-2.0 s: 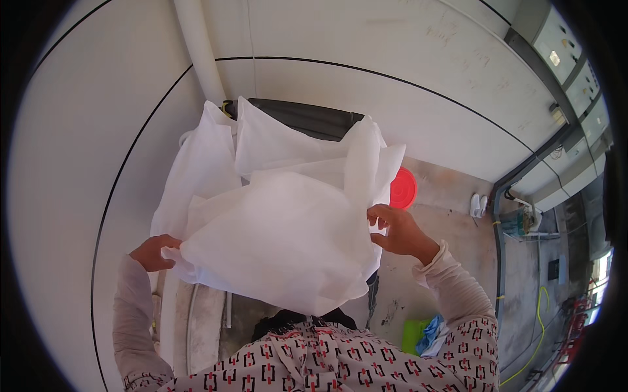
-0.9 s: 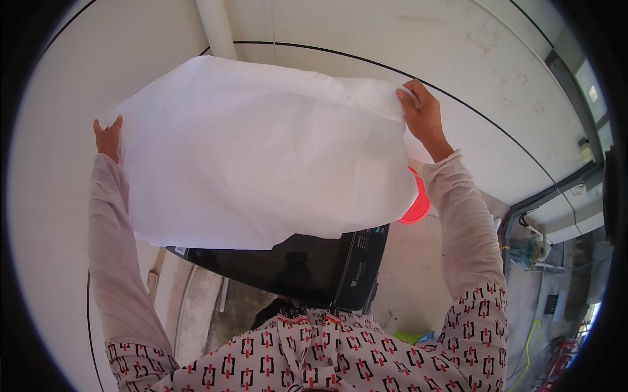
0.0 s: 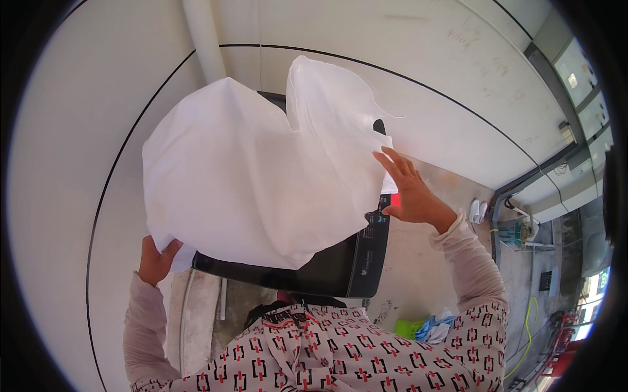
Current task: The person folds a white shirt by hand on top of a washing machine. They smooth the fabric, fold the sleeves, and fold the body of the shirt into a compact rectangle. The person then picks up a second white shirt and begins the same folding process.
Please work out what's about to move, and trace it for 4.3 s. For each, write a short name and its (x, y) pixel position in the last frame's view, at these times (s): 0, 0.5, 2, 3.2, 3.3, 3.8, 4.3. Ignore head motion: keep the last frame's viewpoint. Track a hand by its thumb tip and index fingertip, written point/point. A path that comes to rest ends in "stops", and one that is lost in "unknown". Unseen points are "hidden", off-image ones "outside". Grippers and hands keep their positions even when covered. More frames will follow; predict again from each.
white long-sleeved shirt: (265, 171) (245, 103) (249, 212) (327, 218) (322, 224) (353, 169) (351, 190)
left hand: (174, 239)/(174, 227) (95, 92)/(107, 89) unknown
right hand: (381, 214)/(375, 156) (371, 206)/(384, 155) (553, 129)/(551, 120) (415, 176)/(412, 180) (424, 164)/(424, 173) (385, 223)/(377, 250) (479, 234)/(488, 227)

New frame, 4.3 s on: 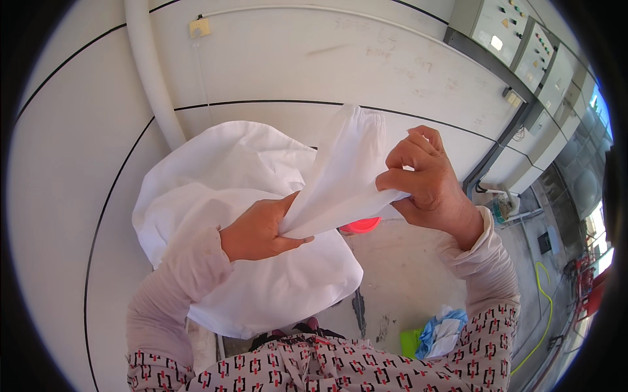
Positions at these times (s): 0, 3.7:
white long-sleeved shirt: (260, 196) (383, 209)
left hand: (308, 235)/(318, 206) (305, 199)/(318, 199)

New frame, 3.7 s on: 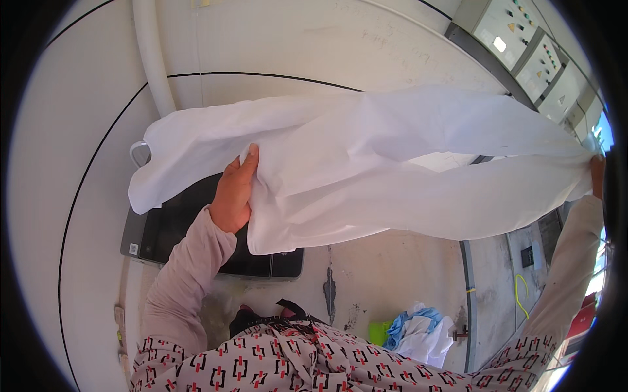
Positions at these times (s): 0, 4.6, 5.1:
white long-sleeved shirt: (339, 171) outside (473, 369)
left hand: (252, 153)/(270, 157) (358, 367)/(377, 357) (373, 368)/(390, 350)

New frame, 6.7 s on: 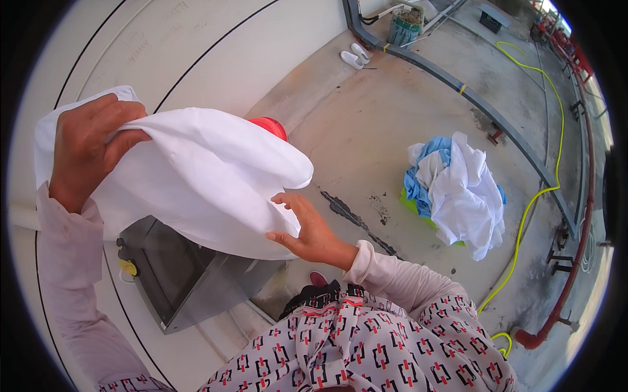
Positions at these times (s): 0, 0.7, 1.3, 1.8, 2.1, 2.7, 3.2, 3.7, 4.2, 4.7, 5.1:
white long-sleeved shirt: (206, 176) (224, 222) (217, 223) (221, 252) (206, 263) (195, 284) (189, 248) (187, 239) (181, 141) (83, 248) (142, 266)
left hand: (143, 134)/(136, 115) (147, 217)/(135, 194) (70, 255)/(67, 230) (102, 277)/(96, 259) (92, 301)/(94, 273) (104, 329)/(105, 299) (114, 295)/(105, 274) (141, 227)/(135, 203) (89, 111)/(88, 107) (37, 256)/(36, 252) (145, 344)/(144, 341)
right hand: (270, 238)/(276, 199) (325, 258)/(330, 244) (360, 240)/(354, 235) (376, 270)/(375, 267) (339, 260)/(330, 256) (282, 245)/(265, 218) (326, 156)/(318, 148) (246, 200)/(219, 178) (304, 59)/(296, 53) (144, 284)/(132, 280) (188, 288)/(190, 294)

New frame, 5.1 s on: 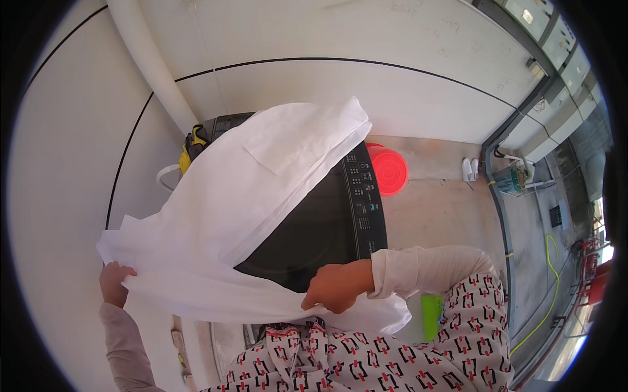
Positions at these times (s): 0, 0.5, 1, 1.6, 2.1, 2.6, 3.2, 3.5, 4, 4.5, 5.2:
white long-sleeved shirt: (235, 206) (265, 175) (288, 146) (289, 184) (310, 170) (324, 150) (308, 173) (312, 165) (332, 164) (328, 195) (329, 209)
left hand: (127, 280)/(130, 278) (195, 252)/(193, 238) (231, 245)/(231, 240) (226, 284)/(232, 273) (284, 154)/(275, 145) (316, 140)/(307, 140) (256, 154)/(247, 152) (263, 163)/(253, 144) (237, 201)/(226, 203) (257, 196)/(238, 192) (272, 204)/(253, 200)
right hand: (334, 302)/(323, 306) (347, 113)/(356, 99) (368, 94)/(364, 97) (381, 154)/(370, 148) (345, 125)/(345, 133) (352, 106)/(349, 106) (324, 117)/(320, 112) (325, 110)/(321, 108) (393, 140)/(391, 143) (371, 154)/(366, 158) (386, 171)/(381, 173)

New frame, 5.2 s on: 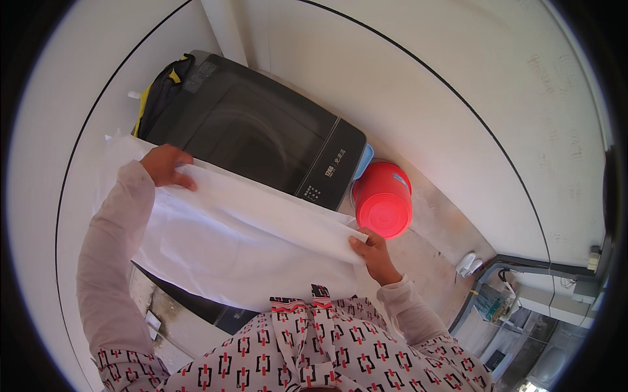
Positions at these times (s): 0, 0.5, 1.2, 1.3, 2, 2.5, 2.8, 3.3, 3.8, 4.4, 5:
white long-sleeved shirt: (245, 235) (228, 235) (216, 235) (216, 235) (90, 166) (216, 277) (230, 274) (246, 245) (258, 253) (242, 274) (254, 247)
left hand: (193, 190)/(186, 170) (196, 189)/(191, 171) (200, 189)/(199, 173) (200, 183)/(198, 166) (31, 203)/(33, 199) (147, 320)/(129, 282) (126, 329)/(112, 315) (184, 244)/(175, 229) (179, 259)/(177, 246) (142, 319)/(128, 313) (169, 247)/(160, 233)
right hand: (352, 238)/(349, 233) (344, 220)/(341, 219) (359, 253)/(362, 252) (376, 238)/(381, 240) unknown

